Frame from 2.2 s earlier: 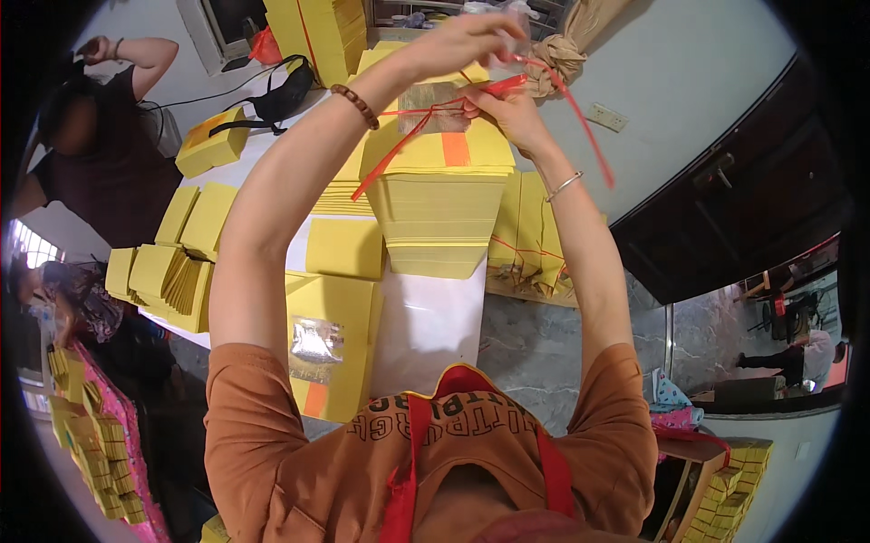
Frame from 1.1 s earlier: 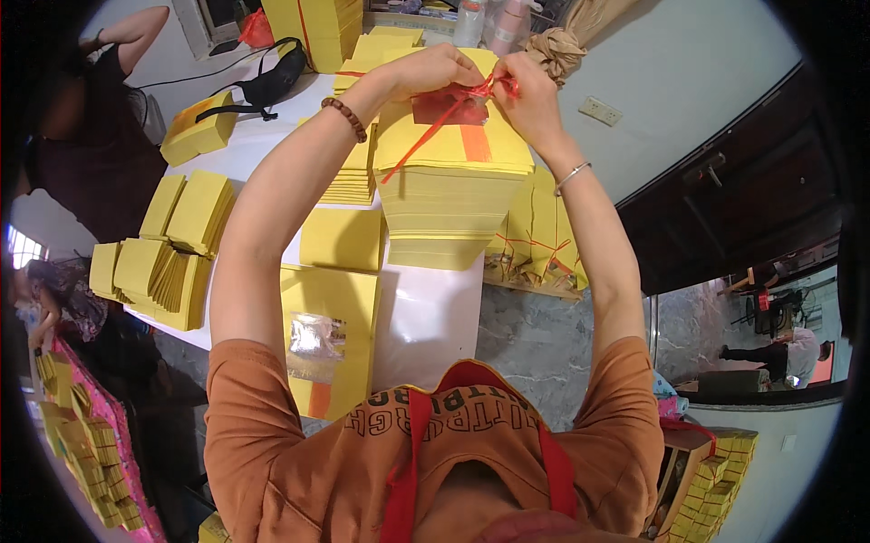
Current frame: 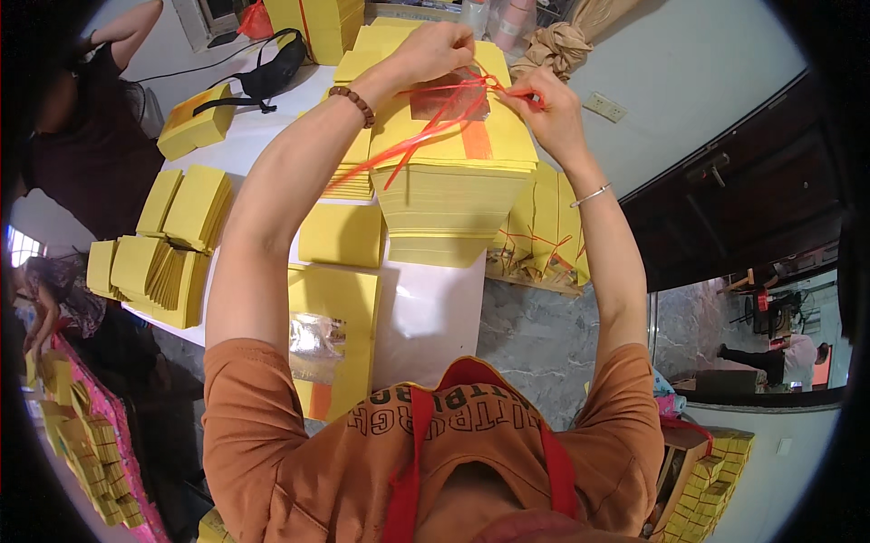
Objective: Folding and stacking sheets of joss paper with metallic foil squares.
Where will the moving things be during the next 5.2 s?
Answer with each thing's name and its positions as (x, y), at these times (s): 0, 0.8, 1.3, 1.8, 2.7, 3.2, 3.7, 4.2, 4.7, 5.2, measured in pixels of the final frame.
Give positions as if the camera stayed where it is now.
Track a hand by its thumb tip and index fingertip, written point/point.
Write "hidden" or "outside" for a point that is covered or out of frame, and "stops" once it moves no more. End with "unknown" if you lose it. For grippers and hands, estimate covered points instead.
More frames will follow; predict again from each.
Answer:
tall bundle of yellow joss paper: (449, 163) (408, 150) (403, 144) (416, 118) (450, 89) (456, 93) (462, 85) (454, 84) (457, 105) (457, 105)
red plastic ribbon: (485, 83) (460, 86) (452, 84) (460, 55) (502, 73) (508, 55) (497, 23) (485, 22) (507, 43) (507, 43)
left hand: (469, 54)/(468, 56) (380, 139)/(391, 152) (280, 215)/(300, 225) unknown
right hand: (502, 98)/(515, 93) (477, 189)/(449, 179) (469, 184)/(453, 184) (475, 141)/(451, 141) (493, 98)/(468, 102) (496, 127)/(484, 119) (515, 105)/(502, 96) unknown

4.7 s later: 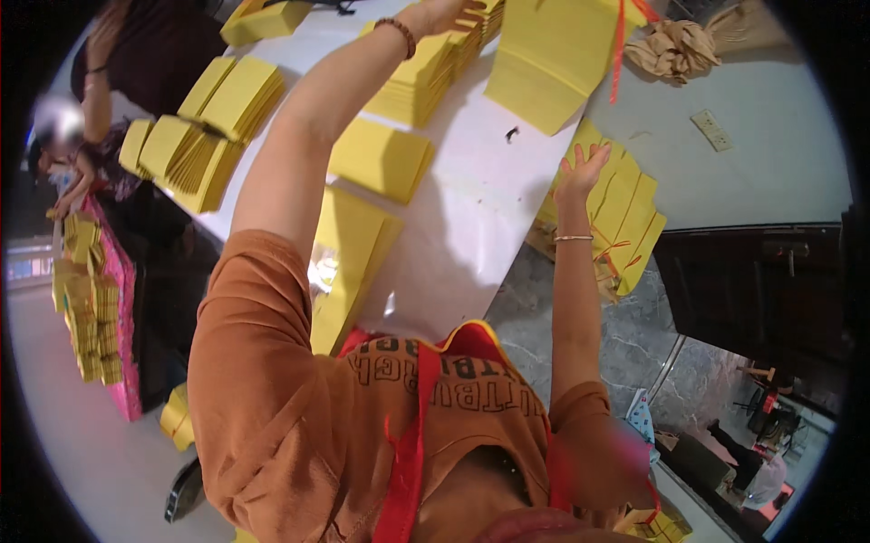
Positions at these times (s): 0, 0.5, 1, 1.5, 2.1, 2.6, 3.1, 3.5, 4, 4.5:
thick stack of unfolded foil joss paper: (347, 265) (347, 265) (353, 261) (353, 267) (326, 267) stops
small pile of folded yellow paper: (381, 159) (381, 159) (381, 159) (380, 157) (390, 155) (370, 144) (368, 139) (364, 139) stops
left hand: outside (269, 96)/(288, 86) (312, 218)/(336, 226) (364, 155)/(363, 148) (382, 151)/(382, 141) (367, 138)/(373, 134) (365, 135)/(355, 112) (364, 135)/(353, 107) (377, 168)/(389, 138) (363, 144)/(373, 121)
right hand: (610, 147)/(605, 146) (457, 244)/(454, 227) (417, 259)/(403, 238) (454, 218)/(444, 208) (431, 181)/(440, 173) (412, 160)/(432, 150) (410, 165)/(440, 137) (409, 166)/(440, 136) (408, 165)/(430, 140) (470, 221)/(463, 215)

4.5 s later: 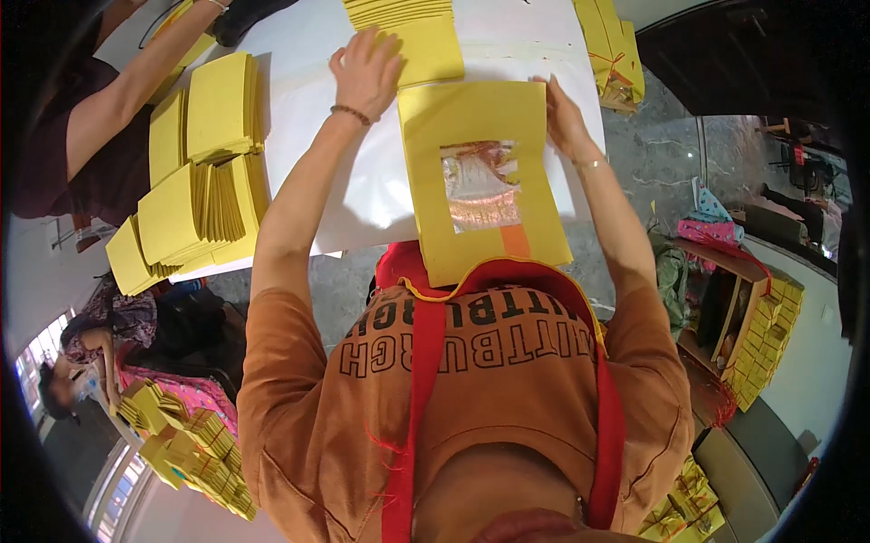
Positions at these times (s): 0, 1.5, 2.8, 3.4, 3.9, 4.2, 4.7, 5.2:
thick stack of unfolded foil joss paper: (481, 179) (564, 128) (579, 123) (567, 126) (569, 117) (555, 127) (580, 128) (580, 128)
left hand: (402, 63)/(395, 39) (500, 92)/(515, 102) (585, 88)/(605, 66) (574, 85)/(591, 62) (545, 27)/outside (484, 33)/(464, 18) (568, 186)/(585, 157) (565, 187)/(575, 170)
right hand: (549, 78)/(527, 81) (583, 126)/(573, 110) (552, 209)/(526, 184) (546, 228)/(517, 212) (549, 222)/(527, 192) (592, 138)/(584, 94) (635, 168)/(622, 137) (608, 202)/(615, 159)

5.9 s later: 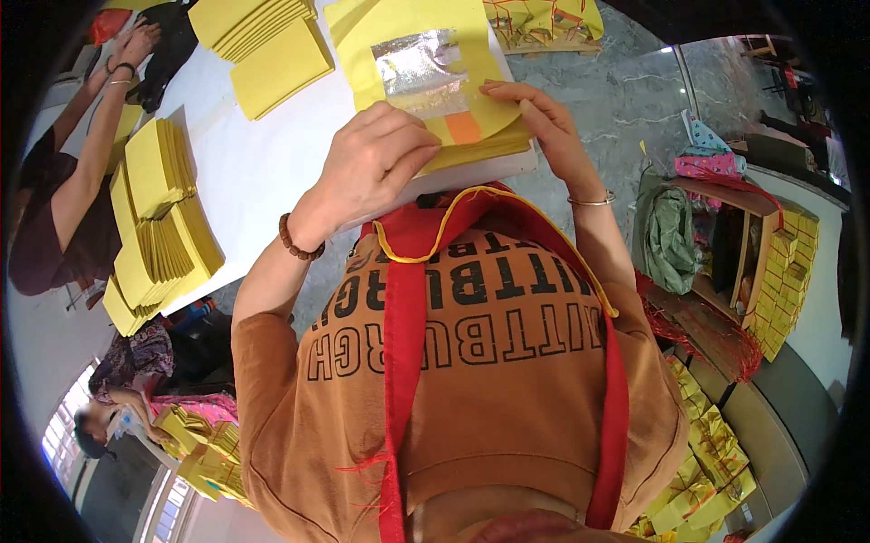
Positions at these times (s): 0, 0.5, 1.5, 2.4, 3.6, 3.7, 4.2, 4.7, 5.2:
thin batch of foil joss paper sheets: (421, 75) (423, 70) (422, 68) (421, 68) (420, 66) (422, 64) (423, 68) (292, 127) (293, 191)
left hand: (429, 156)/(430, 140) (418, 129)/(417, 129) (440, 168)/(449, 137) (434, 163)/(444, 133) (419, 146)/(434, 129) (418, 138)/(431, 122) (389, 134)/(410, 109) (273, 194)/(273, 169) (278, 234)/(287, 220)
right hand: (516, 108)/(491, 95) (509, 110)/(488, 97) (501, 110)/(492, 99) (505, 105)/(492, 94) (512, 100)/(497, 82) (495, 113)/(494, 88) (502, 120)/(496, 98) (377, 147)/(333, 138) (335, 224)/(313, 211)

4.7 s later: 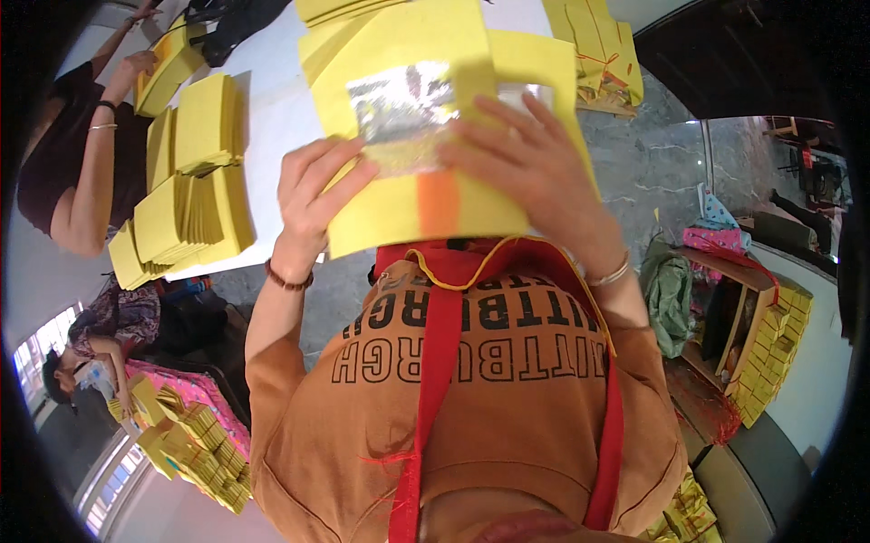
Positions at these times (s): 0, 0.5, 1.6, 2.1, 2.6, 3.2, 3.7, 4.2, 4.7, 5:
thin batch of foil joss paper sheets: (408, 125) (348, 188) (350, 181) (354, 188) (351, 166) stops
left hand: (362, 183)/(374, 159) (321, 226)/(335, 215) (324, 213)/(325, 200) (331, 221)/(339, 201) (331, 196)/(332, 183) (322, 175)/(316, 169) (321, 175)/(310, 160) (318, 176)/(304, 155) (371, 172)/(366, 140) (360, 169)/(361, 137)
right hand: (485, 170)/(451, 149) (387, 231)/(368, 213) (383, 215)/(371, 197) (388, 225)/(376, 206) (385, 189)/(388, 175) (380, 173)/(395, 146) (381, 174)/(386, 148) (380, 176)/(385, 150) (387, 170)/(397, 142) (343, 231)/(338, 195)

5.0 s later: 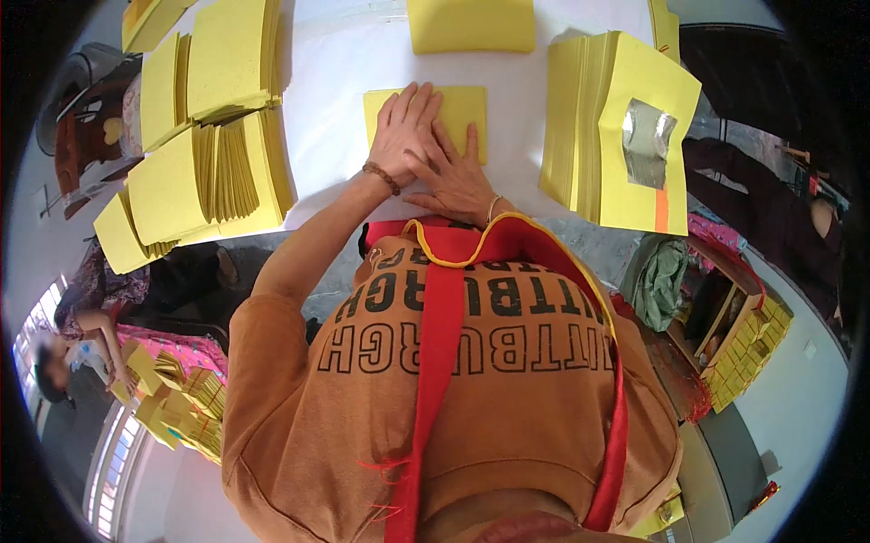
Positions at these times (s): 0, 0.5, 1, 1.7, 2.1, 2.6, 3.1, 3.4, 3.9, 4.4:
thin batch of foil joss paper sheets: (426, 124) (432, 123) (426, 107) (428, 116) (450, 101) (476, 11) (479, 9) (476, 10) (464, 4) (464, 4)
left hand: (434, 129)/(439, 92) (430, 150)/(429, 104) (417, 152)/(425, 110) (408, 163)/(437, 123) (401, 126)/(419, 88) (448, 29)/(481, 2) (454, 31)/(486, 9) (470, 48)/(485, 13) (463, 49)/(480, 11) (453, 53)/(453, 9)
right hand: (407, 198)/(406, 157) (402, 196)/(404, 155) (418, 131)/(425, 100) (427, 123)/(434, 87) (511, 95)/(516, 73) (498, 83)/(507, 65) (473, 67)/(494, 42) (495, 62)/(523, 37) (471, 5)/outside (474, 14)/outside

